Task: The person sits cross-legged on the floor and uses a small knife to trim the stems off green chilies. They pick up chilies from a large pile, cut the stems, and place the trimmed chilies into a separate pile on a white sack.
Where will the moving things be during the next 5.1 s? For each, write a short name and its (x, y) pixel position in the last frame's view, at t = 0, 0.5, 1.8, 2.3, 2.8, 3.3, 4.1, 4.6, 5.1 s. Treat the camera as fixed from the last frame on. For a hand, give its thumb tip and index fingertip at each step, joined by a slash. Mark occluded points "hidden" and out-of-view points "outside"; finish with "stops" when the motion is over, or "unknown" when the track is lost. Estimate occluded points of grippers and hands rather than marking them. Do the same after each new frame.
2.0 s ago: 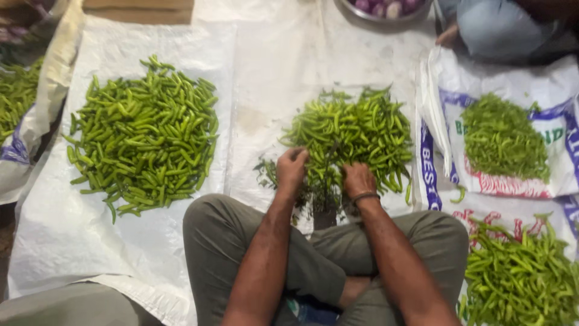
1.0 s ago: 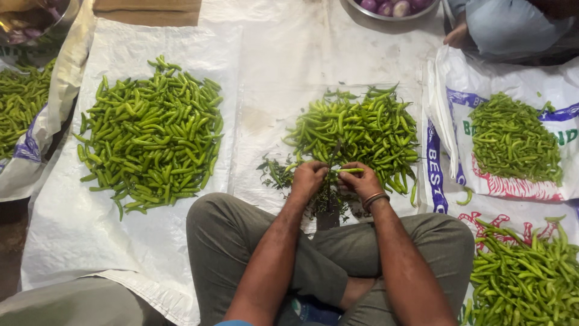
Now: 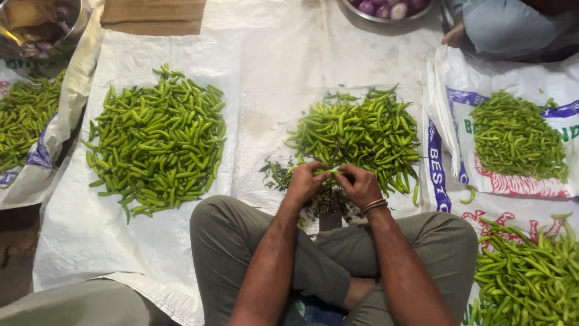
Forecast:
green chili: hidden hidden (375, 165) (353, 176) (342, 177) (329, 175) hidden hidden hidden
left hand: (328, 175)/(327, 171) (250, 138)/(251, 140) (311, 166)/(310, 164) (323, 169)/(324, 168) (329, 184)/(327, 178) (332, 181)/(329, 176) (319, 158)/(317, 155) (338, 168)/(342, 169) (304, 159)/(298, 153)
right hand: (338, 175)/(341, 168) (412, 156)/(412, 156) (372, 164)/(372, 161) (349, 177)/(351, 174) (346, 181)/(344, 175) (343, 177)/(342, 175) (357, 165)/(364, 161) (349, 168)/(347, 165) (356, 183)/(356, 176)

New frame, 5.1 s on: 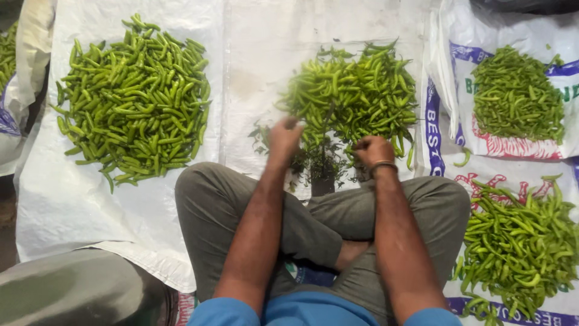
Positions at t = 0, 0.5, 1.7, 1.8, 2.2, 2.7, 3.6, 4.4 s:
left hand: (300, 128)/(294, 121) (341, 144)/(340, 140) (324, 138)/(319, 132) (328, 139)/(323, 135) (347, 153)/(346, 147) (316, 138)/(310, 131) (337, 154)/(334, 154) (327, 150)/(321, 150)
right hand: (354, 153)/(354, 146) (358, 135)/(358, 135) (381, 146)/(388, 144) (374, 148)/(382, 144) (343, 158)/(351, 152) (427, 137)/(427, 127) (349, 147)/(348, 141) (348, 139)/(354, 132)

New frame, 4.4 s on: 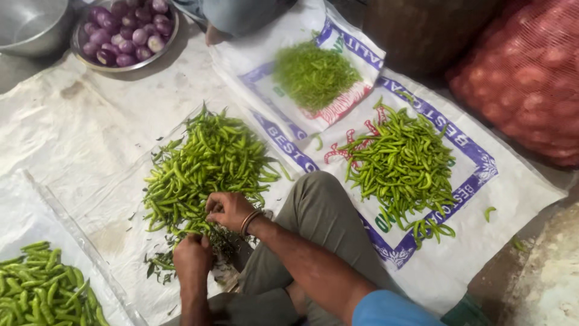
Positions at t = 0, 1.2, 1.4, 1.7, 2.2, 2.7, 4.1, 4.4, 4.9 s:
green chili: hidden hidden hidden hidden hidden hidden (196, 223) (200, 215) (196, 237)
left hand: (205, 237)/(202, 240) (174, 261)/(157, 254) (192, 262)/(178, 254) (200, 259)/(190, 253) (169, 262)/(160, 263) (163, 258)/(155, 259) (185, 229)/(188, 227) (196, 241)/(197, 240) (196, 240)/(192, 233)
right hand: (207, 218)/(209, 208) (472, 216)/(473, 209) (498, 237)/(507, 233) (491, 223)/(512, 220) (330, 163)/(328, 152) (282, 179)/(282, 174) (199, 221)/(198, 216) (204, 217)/(200, 215) (203, 229)/(202, 227)

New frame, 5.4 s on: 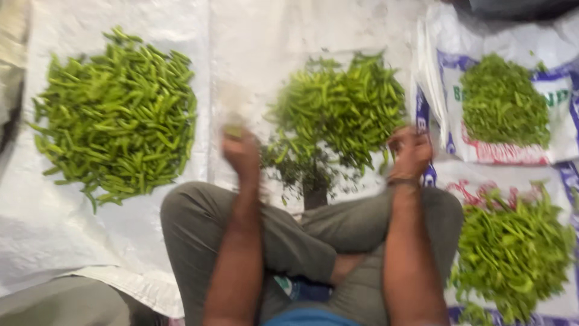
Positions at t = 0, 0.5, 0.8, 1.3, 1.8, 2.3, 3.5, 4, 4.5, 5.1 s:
green chili: hidden (374, 146) (338, 149) hidden hidden hidden hidden hidden hidden hidden
green chili: hidden hidden hidden hidden (362, 156) (321, 152) hidden hidden hidden hidden
green chili: hidden hidden hidden hidden hidden hidden (330, 163) (327, 149) (321, 155) hidden
left hand: (245, 130)/(241, 130) (313, 151)/(312, 147) (328, 157)/(324, 161) (306, 161)/(289, 162) (305, 157)/(298, 158) (316, 148)/(316, 148) (299, 147)/(296, 144) (307, 140)/(307, 139) (313, 161)/(313, 154) (295, 142)/(295, 141)
right hand: (394, 136)/(393, 137) (365, 147)/(366, 145) (339, 151)/(338, 150) (405, 141)/(417, 137) (360, 151)/(370, 137) (329, 154)/(325, 154) (342, 171)/(341, 165) (339, 151)/(336, 141) (338, 150)/(339, 140) (337, 146)/(338, 143)

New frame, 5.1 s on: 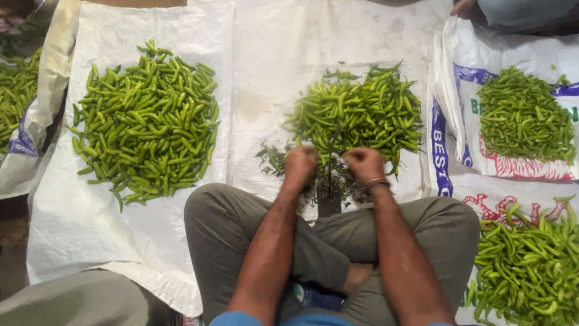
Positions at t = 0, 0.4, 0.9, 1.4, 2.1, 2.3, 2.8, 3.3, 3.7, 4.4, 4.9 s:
green chili: hidden hidden hidden (342, 159) (330, 162) (328, 160) hidden hidden hidden hidden hidden
green chili: hidden hidden hidden hidden hidden hidden hidden hidden (354, 155) (344, 152) (327, 161)
left hand: (311, 150)/(311, 150) (273, 130)/(274, 132) (300, 139)/(301, 140) (324, 152)/(323, 151) (333, 169)/(333, 159) (329, 165)/(328, 159) (258, 130)/(260, 129) (290, 141)/(292, 140) (314, 151)/(313, 149) (324, 165)/(320, 160) (325, 159)/(326, 155)
right hand: (351, 156)/(353, 153) (349, 154)/(351, 150) (363, 147)/(368, 144) (343, 162)/(345, 156) (346, 162)/(344, 157) (344, 161)/(343, 158) (383, 140)/(383, 140) (341, 145)/(344, 140) (346, 158)/(347, 158) (339, 157)/(337, 154) (332, 164)/(329, 162)

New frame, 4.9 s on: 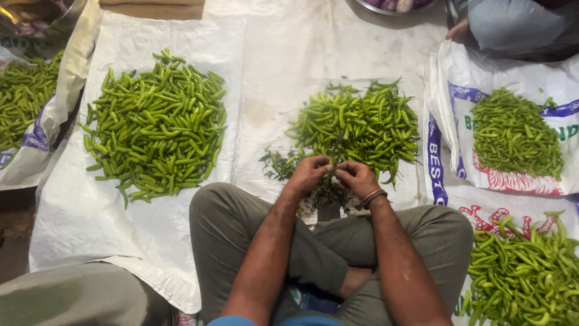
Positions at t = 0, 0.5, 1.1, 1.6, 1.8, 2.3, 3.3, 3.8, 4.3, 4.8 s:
green chili: hidden hidden hidden hidden hidden (395, 162) (343, 168) (331, 166) hidden hidden
left hand: (331, 167)/(332, 163) (332, 167)/(335, 161) (329, 161)/(331, 157) (307, 152)/(307, 152) (246, 143)/(252, 140) (297, 146)/(301, 148) (330, 173)/(326, 167) (327, 168)/(327, 165) (241, 137)/(241, 136) (292, 142)/(292, 138)
right hand: (338, 172)/(335, 170) (337, 171)/(334, 168) (337, 165)/(336, 164) (358, 162)/(358, 161) (421, 157)/(414, 154) (380, 158)/(381, 160) (343, 169)/(343, 165) (343, 167)/(342, 165) (409, 153)/(410, 151) (359, 184)/(364, 179)

